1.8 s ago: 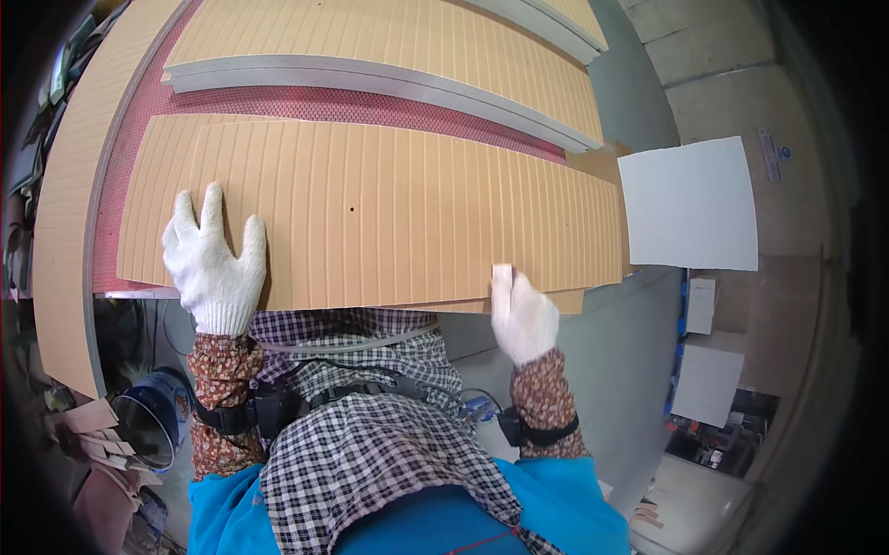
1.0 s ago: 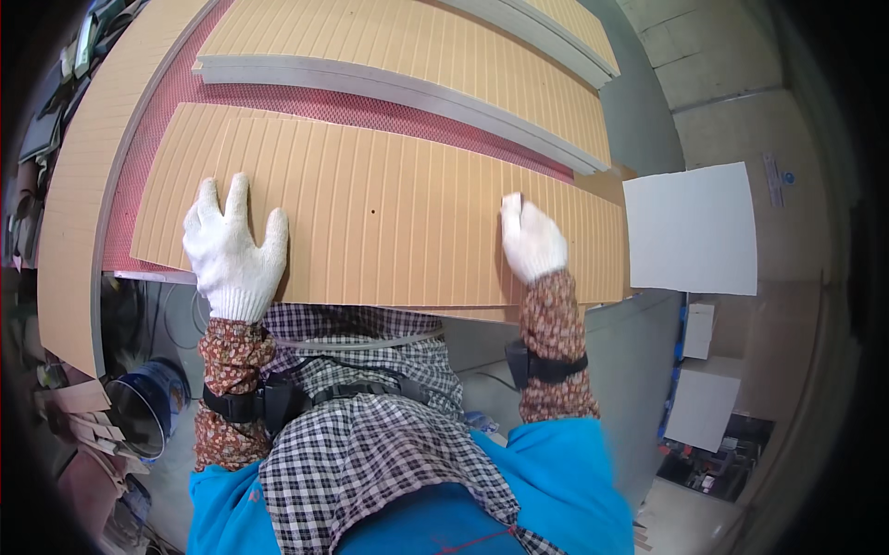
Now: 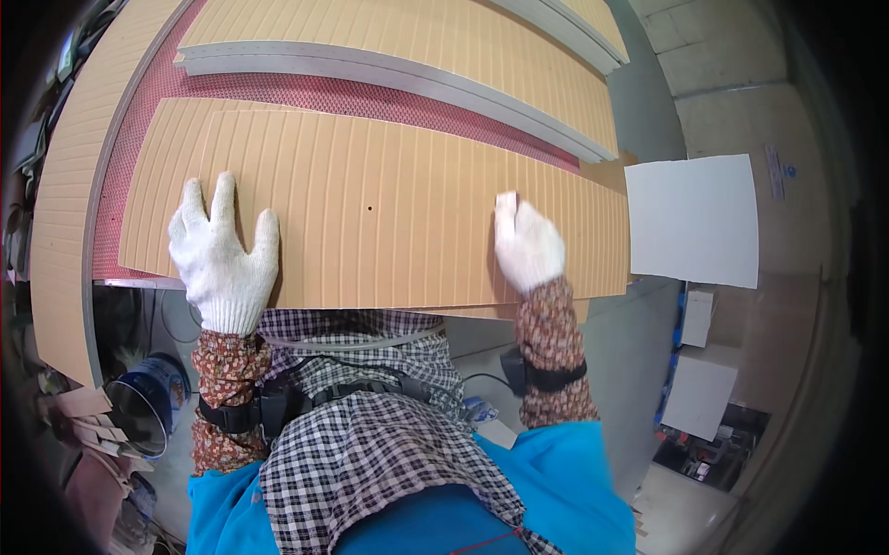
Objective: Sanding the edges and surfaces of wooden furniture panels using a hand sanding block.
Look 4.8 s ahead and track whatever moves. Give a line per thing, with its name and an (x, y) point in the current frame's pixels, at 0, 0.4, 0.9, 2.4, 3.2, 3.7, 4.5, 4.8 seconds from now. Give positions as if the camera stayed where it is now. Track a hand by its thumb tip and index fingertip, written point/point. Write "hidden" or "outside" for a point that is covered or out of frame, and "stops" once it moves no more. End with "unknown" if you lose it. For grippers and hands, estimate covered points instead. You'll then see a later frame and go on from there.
small white sanding block: (507, 201) (503, 138) (500, 302) (489, 305) (494, 127) (492, 271) (494, 131) (494, 164)
right hand: (499, 206)/(506, 217) (501, 132)/(503, 157) (493, 310)/(501, 300) (483, 316)/(492, 292) (496, 122)/(498, 149) (484, 280)/(492, 268) (495, 124)/(497, 152) (495, 159)/(495, 185)

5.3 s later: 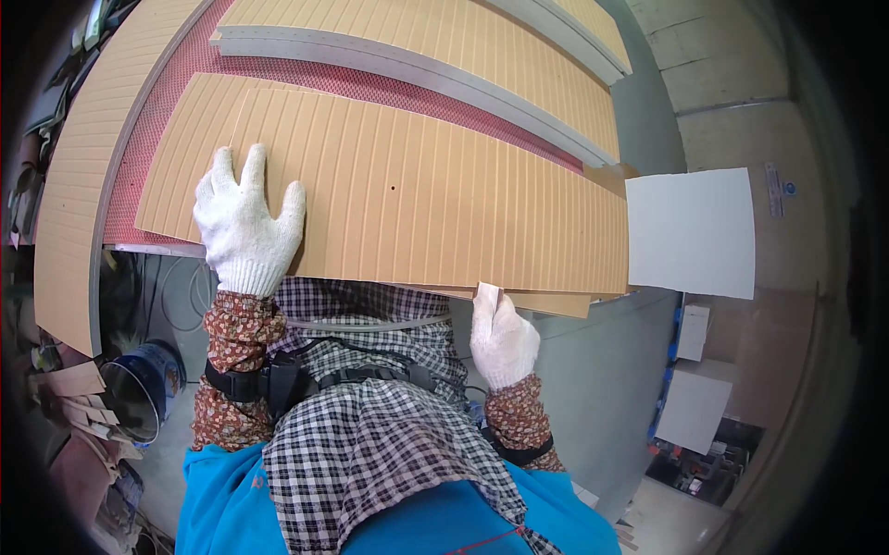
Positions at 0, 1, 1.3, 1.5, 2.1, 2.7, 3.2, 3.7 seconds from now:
small white sanding block: (488, 293) (496, 140) (491, 259) (489, 292) (501, 130) (494, 260) (480, 294) (493, 148)
right hand: (479, 299)/(487, 305) (496, 135)/(497, 165) (481, 267)/(488, 262) (486, 301)/(490, 295) (496, 121)/(501, 148) (487, 260)/(490, 273) (474, 293)/(481, 307) (490, 141)/(493, 170)

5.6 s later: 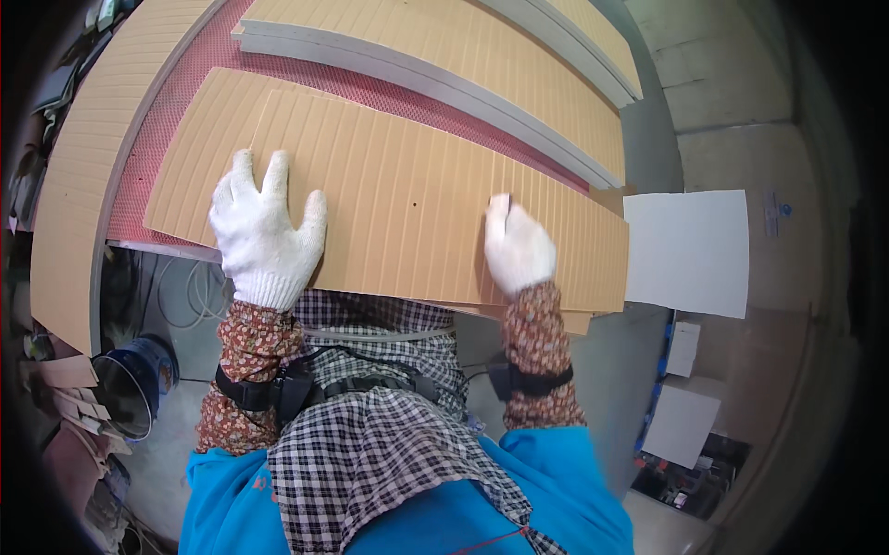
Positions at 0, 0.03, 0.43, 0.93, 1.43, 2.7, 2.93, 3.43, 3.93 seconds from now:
small white sanding block: (500, 203) (497, 217) (477, 305) (487, 233) (494, 135) (491, 135) (492, 146) (505, 215) (511, 289)
grooved tan wooden panel with a small hole: (457, 214) (457, 214) (458, 212) (457, 214) (457, 215) (454, 216) (458, 217) (484, 227) (503, 228)
left hand: (305, 198)/(275, 156) (305, 197)/(274, 156) (307, 195)/(277, 153) (306, 199)/(277, 156) (308, 200)/(279, 158) (309, 204)/(282, 162) (307, 203)/(280, 161) (342, 208)/(309, 167) (347, 221)/(333, 172)
right hand: (500, 201)/(501, 223) (496, 218)/(499, 236) (471, 307)/(478, 316) (480, 242)/(488, 231) (495, 127)/(496, 157) (496, 132)/(496, 161) (495, 141)/(492, 170) (504, 218)/(504, 238) (514, 288)/(509, 311)

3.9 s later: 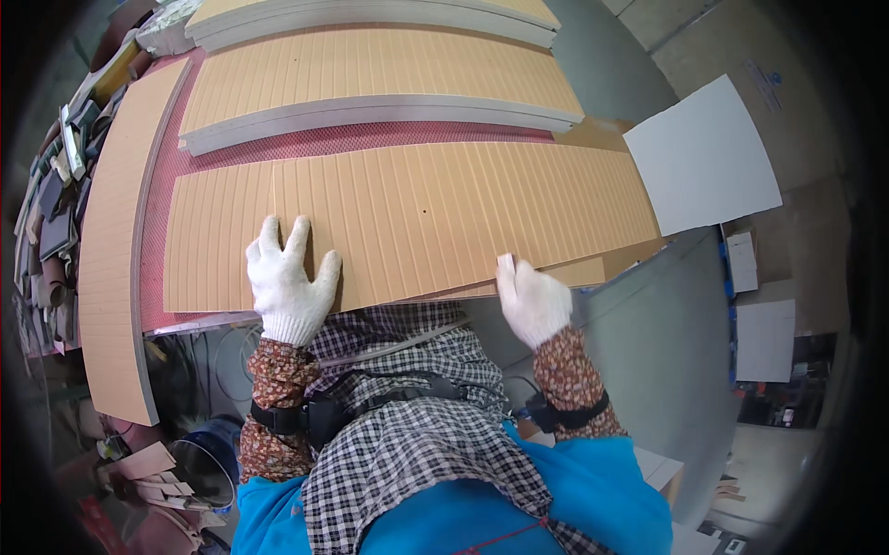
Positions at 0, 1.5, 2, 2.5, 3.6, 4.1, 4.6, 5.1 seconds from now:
small white sanding block: (506, 264) (471, 151) (506, 284) (473, 146) (497, 290) (463, 150) (474, 200) (494, 265)
right hand: (504, 262)/(515, 286) (469, 146)/(479, 170) (500, 288)/(512, 299) (470, 141)/(482, 166) (490, 291)/(507, 304) (461, 143)/(475, 172) (470, 198)/(487, 222) (489, 265)/(506, 280)

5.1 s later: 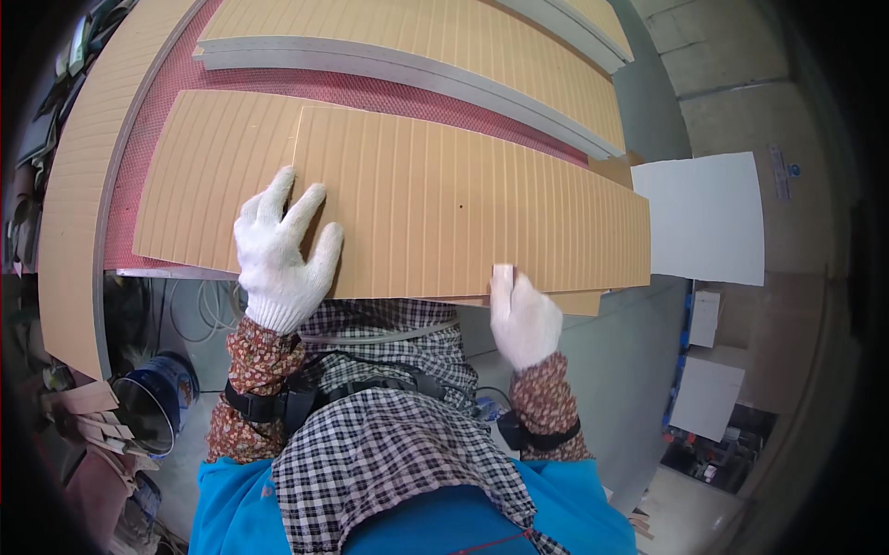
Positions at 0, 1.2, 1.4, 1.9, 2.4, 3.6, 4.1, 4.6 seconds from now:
small white sanding block: (503, 275) (494, 293) (493, 300) (497, 173) (499, 167) (494, 122) (488, 284) (485, 263)
right hand: (500, 275)/(509, 292) (486, 298)/(495, 297) (488, 304)/(497, 310) (489, 171)/(496, 188) (497, 161)/(501, 187) (492, 114)/(499, 143) (481, 285)/(487, 295) (476, 267)/(486, 272)

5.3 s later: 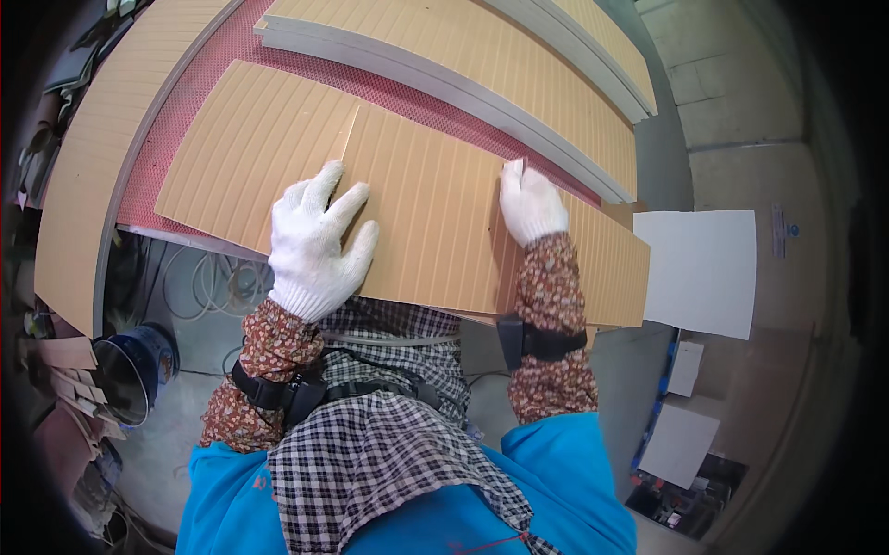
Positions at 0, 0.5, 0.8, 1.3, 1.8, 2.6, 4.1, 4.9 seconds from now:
small white sanding block: (514, 168) (492, 314) (508, 229) (519, 161) (488, 308) (507, 169) (512, 145) (474, 311)
right hand: (516, 160)/(514, 190) (488, 322)/(497, 318) (501, 235)/(508, 229) (518, 152)/(515, 182) (482, 310)/(488, 317) (507, 162)/(506, 194) (513, 136)/(513, 164) (468, 311)/(475, 326)

